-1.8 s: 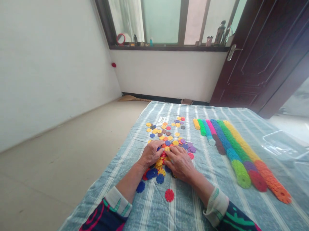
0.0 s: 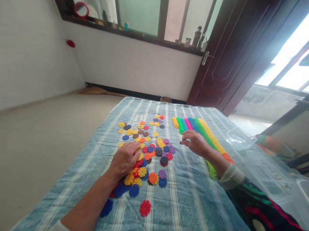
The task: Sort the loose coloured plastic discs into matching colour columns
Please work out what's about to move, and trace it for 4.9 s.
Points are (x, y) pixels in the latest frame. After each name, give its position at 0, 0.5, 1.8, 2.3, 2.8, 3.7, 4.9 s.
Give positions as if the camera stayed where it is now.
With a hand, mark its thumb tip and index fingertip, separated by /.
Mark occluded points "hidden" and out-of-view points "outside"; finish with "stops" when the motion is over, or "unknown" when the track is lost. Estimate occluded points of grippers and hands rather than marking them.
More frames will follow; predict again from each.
brown plastic disc: (182, 142) (198, 148) (198, 152) (198, 152) (198, 152) (198, 152) hidden
brown plastic disc: hidden hidden hidden hidden hidden (144, 153) (165, 143)
pile of mixed coloured discs: (142, 164) (142, 164) (139, 169) (136, 171) (134, 173) (134, 171) (137, 165)
left hand: (140, 151)/(142, 148) (140, 151)/(142, 148) (133, 151)/(139, 150) (129, 146)/(132, 145) (127, 143)/(128, 143) (127, 143)/(127, 144) (127, 142)/(127, 142)
right hand: (181, 142)/(182, 144) (199, 146)/(198, 150) (152, 170)/(149, 169) (145, 165)/(147, 165) (143, 168)/(146, 168) (146, 152)/(147, 156) (166, 142)/(165, 145)

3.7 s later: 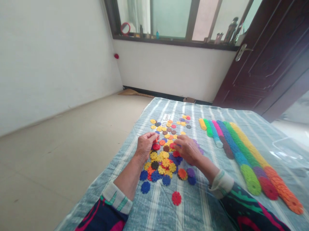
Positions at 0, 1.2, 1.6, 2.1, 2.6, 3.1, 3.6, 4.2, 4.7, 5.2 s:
brown plastic disc: (173, 146) (194, 140) (229, 151) (229, 153) (229, 154) (229, 154) (229, 155) hidden hidden hidden
brown plastic disc: (174, 132) (174, 132) (174, 132) (174, 132) (174, 132) (174, 132) (173, 131) (188, 132) (231, 151) hidden
right hand: (175, 145)/(175, 149) (194, 139)/(193, 141) (230, 149)/(228, 152) (231, 151)/(228, 151) (229, 153)/(225, 154) (212, 149)/(208, 147) (172, 130)/(174, 133) (188, 133)/(187, 134) (231, 150)/(229, 152) unknown

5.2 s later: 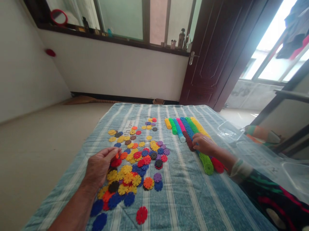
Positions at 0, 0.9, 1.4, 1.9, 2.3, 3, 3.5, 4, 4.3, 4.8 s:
brown plastic disc: (128, 142) (128, 142) (127, 147) (139, 145) (189, 143) (194, 150) (193, 149) (192, 151) (191, 152) (190, 153)
left hand: (120, 150)/(119, 148) (120, 152)/(120, 153) (120, 152)/(120, 155) (120, 151)/(120, 153) (120, 150)/(120, 149) (120, 150)/(120, 148) (121, 151)/(120, 149) (120, 151)/(121, 152) stops

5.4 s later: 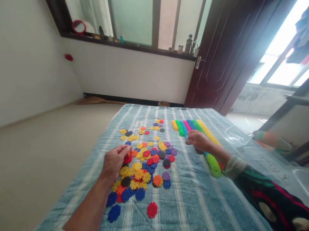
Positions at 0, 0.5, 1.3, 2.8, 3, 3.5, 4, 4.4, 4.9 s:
brown plastic disc: (187, 142) (200, 151) hidden (201, 153) stops
left hand: (132, 148)/(132, 147) (132, 147)/(131, 146) (133, 148)/(132, 148) (134, 162)/(134, 158) (132, 159)/(132, 156) (135, 157)/(138, 155) (137, 157)/(138, 156) (147, 159)/(150, 154) (169, 166)/(172, 160)
right hand: (187, 141)/(187, 145) (199, 148)/(199, 151) (193, 157)/(193, 160) (177, 182)/(174, 185) (176, 181)/(173, 185) (175, 180)/(174, 184) (173, 179)/(175, 183) stops

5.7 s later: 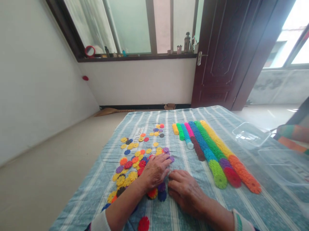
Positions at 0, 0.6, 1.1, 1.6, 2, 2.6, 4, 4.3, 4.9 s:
pile of mixed coloured discs: (141, 173) (141, 173) (141, 174) (139, 180) (140, 180) (141, 180) (141, 178) stops
left hand: (168, 169)/(174, 162) (171, 165)/(173, 157) (163, 174)/(168, 169) (144, 161)/(147, 161) (131, 159)/(134, 159) (141, 169)/(144, 163) (136, 161)/(138, 164) stops

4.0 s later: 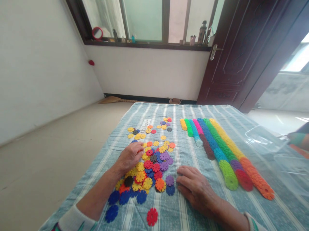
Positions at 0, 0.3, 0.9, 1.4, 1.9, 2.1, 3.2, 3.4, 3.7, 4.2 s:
left hand: (142, 151)/(144, 154) (142, 151)/(144, 154) (142, 151)/(144, 154) (141, 151)/(144, 154) (143, 152)/(147, 152) (141, 150)/(145, 149) (137, 148)/(138, 148) (140, 148)/(139, 149) (140, 148)/(139, 149) (139, 146)/(139, 146)

